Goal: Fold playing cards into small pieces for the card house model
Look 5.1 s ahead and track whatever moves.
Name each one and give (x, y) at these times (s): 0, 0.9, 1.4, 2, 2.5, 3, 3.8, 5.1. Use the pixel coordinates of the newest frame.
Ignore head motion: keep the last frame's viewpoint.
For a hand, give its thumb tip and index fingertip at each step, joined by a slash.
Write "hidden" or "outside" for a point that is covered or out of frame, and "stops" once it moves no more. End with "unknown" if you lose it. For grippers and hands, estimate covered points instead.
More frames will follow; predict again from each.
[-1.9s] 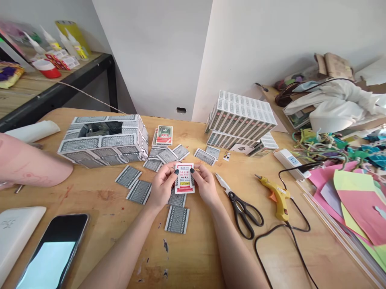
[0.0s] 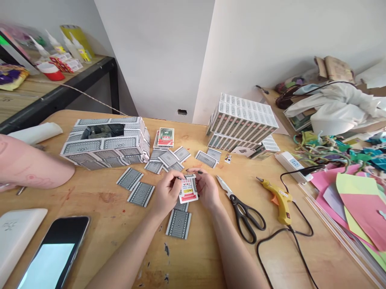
playing card with red and yellow printed text: (188, 189) (181, 187) (185, 192) (183, 187) (188, 174) (191, 174) (186, 176) (190, 176)
left hand: (180, 180)/(183, 180) (180, 173)/(180, 179) (185, 176)/(185, 181) (179, 173)/(180, 176) (184, 177)/(188, 174) (184, 181)/(191, 171) (179, 174)/(183, 170) (184, 177)/(186, 170)
right hand: (196, 173)/(190, 175) (187, 177)/(188, 183) (190, 180)/(190, 185) (193, 185)/(186, 184) (196, 174)/(193, 173) (200, 172)/(197, 171) (196, 179)/(191, 168) (196, 172)/(194, 173)

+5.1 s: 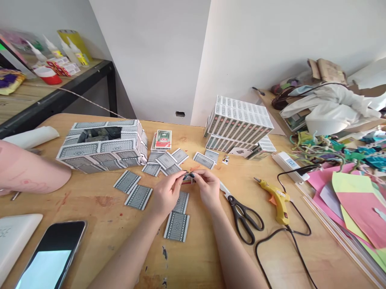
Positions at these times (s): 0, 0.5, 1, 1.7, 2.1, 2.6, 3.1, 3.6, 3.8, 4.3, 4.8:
playing card with red and yellow printed text: (188, 177) (185, 176) (188, 177) (187, 179) (185, 179) (181, 180) (182, 177) (181, 173) (183, 171) (183, 169) (183, 173)
left hand: (182, 179)/(184, 171) (179, 180)/(182, 169) (182, 181)/(185, 176) (179, 183)/(185, 171) (179, 180)/(182, 169) (176, 176)/(177, 171) (177, 176)/(181, 169) (183, 177)/(178, 167) (186, 180)/(182, 169) (181, 175)/(177, 169) (179, 174)/(177, 170)

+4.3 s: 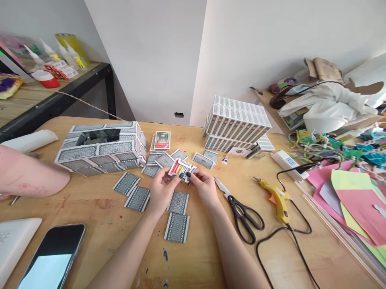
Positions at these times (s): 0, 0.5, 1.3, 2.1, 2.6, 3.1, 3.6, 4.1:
playing card with red and yellow printed text: (182, 170) (182, 174) (183, 177) (183, 181) (180, 181) (178, 185) stops
left hand: (180, 176)/(176, 170) (179, 175)/(177, 171) (178, 177)/(179, 173) (178, 177)/(176, 164) (174, 175)/(176, 172) (170, 180)/(174, 177) (172, 179)/(174, 176) (173, 179)/(174, 178)

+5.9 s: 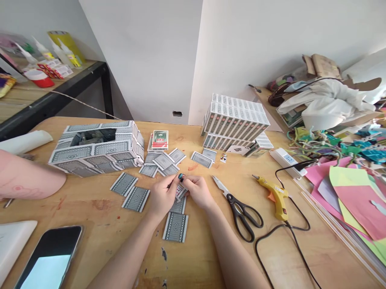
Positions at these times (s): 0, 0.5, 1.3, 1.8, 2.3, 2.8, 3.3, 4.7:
playing card with red and yellow printed text: (180, 191) (177, 191) (178, 179) (177, 182) (174, 179) (181, 179) stops
left hand: (179, 178)/(182, 176) (177, 177)/(180, 180) (173, 173)/(174, 170) (172, 175)/(174, 171) (170, 171)/(171, 170) (177, 177)/(176, 167) (175, 178)/(179, 167) (177, 176)/(181, 170)
right hand: (181, 179)/(185, 190) (183, 188)/(177, 192) (183, 178)/(178, 174) (184, 178)/(180, 179) (183, 180)/(176, 175) (188, 173)/(187, 173) (192, 172)/(190, 172) (186, 175)/(185, 170)

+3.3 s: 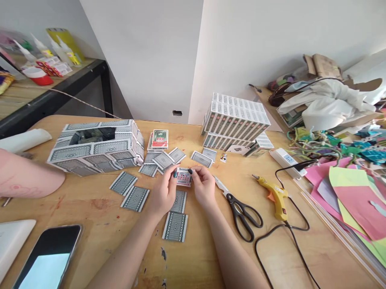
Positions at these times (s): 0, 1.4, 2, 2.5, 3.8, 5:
playing card with red and yellow printed text: (183, 177) (183, 179) (182, 180) (170, 168) (187, 177) (184, 181)
left hand: (175, 178)/(179, 166) (177, 176)/(180, 169) (174, 175)/(178, 170) (166, 168)/(165, 164) (185, 186)/(184, 188) (180, 188)/(179, 192)
right hand: (192, 171)/(190, 172) (186, 174)/(185, 170) (189, 171)/(178, 174) (201, 168)/(182, 173) (194, 169)/(190, 167) (188, 170)/(184, 176)

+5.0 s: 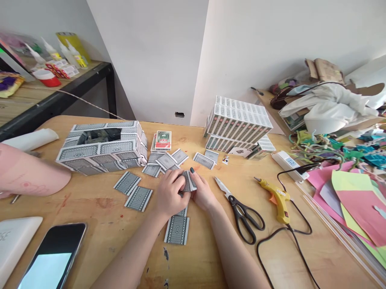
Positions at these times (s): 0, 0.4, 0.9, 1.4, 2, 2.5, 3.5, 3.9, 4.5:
left hand: (183, 189)/(182, 193) (184, 190)/(185, 191) (186, 191)/(184, 196) (186, 191)/(189, 190) (190, 191)/(186, 193) (188, 189)/(186, 189) (189, 186)/(188, 167) stops
right hand: (191, 171)/(187, 177) (192, 171)/(188, 176) (191, 181)/(184, 177) (189, 183)/(185, 176) (191, 183)/(185, 176) (187, 184)/(192, 165) (198, 175)/(199, 159) (195, 175)/(191, 166) (193, 175)/(187, 178)

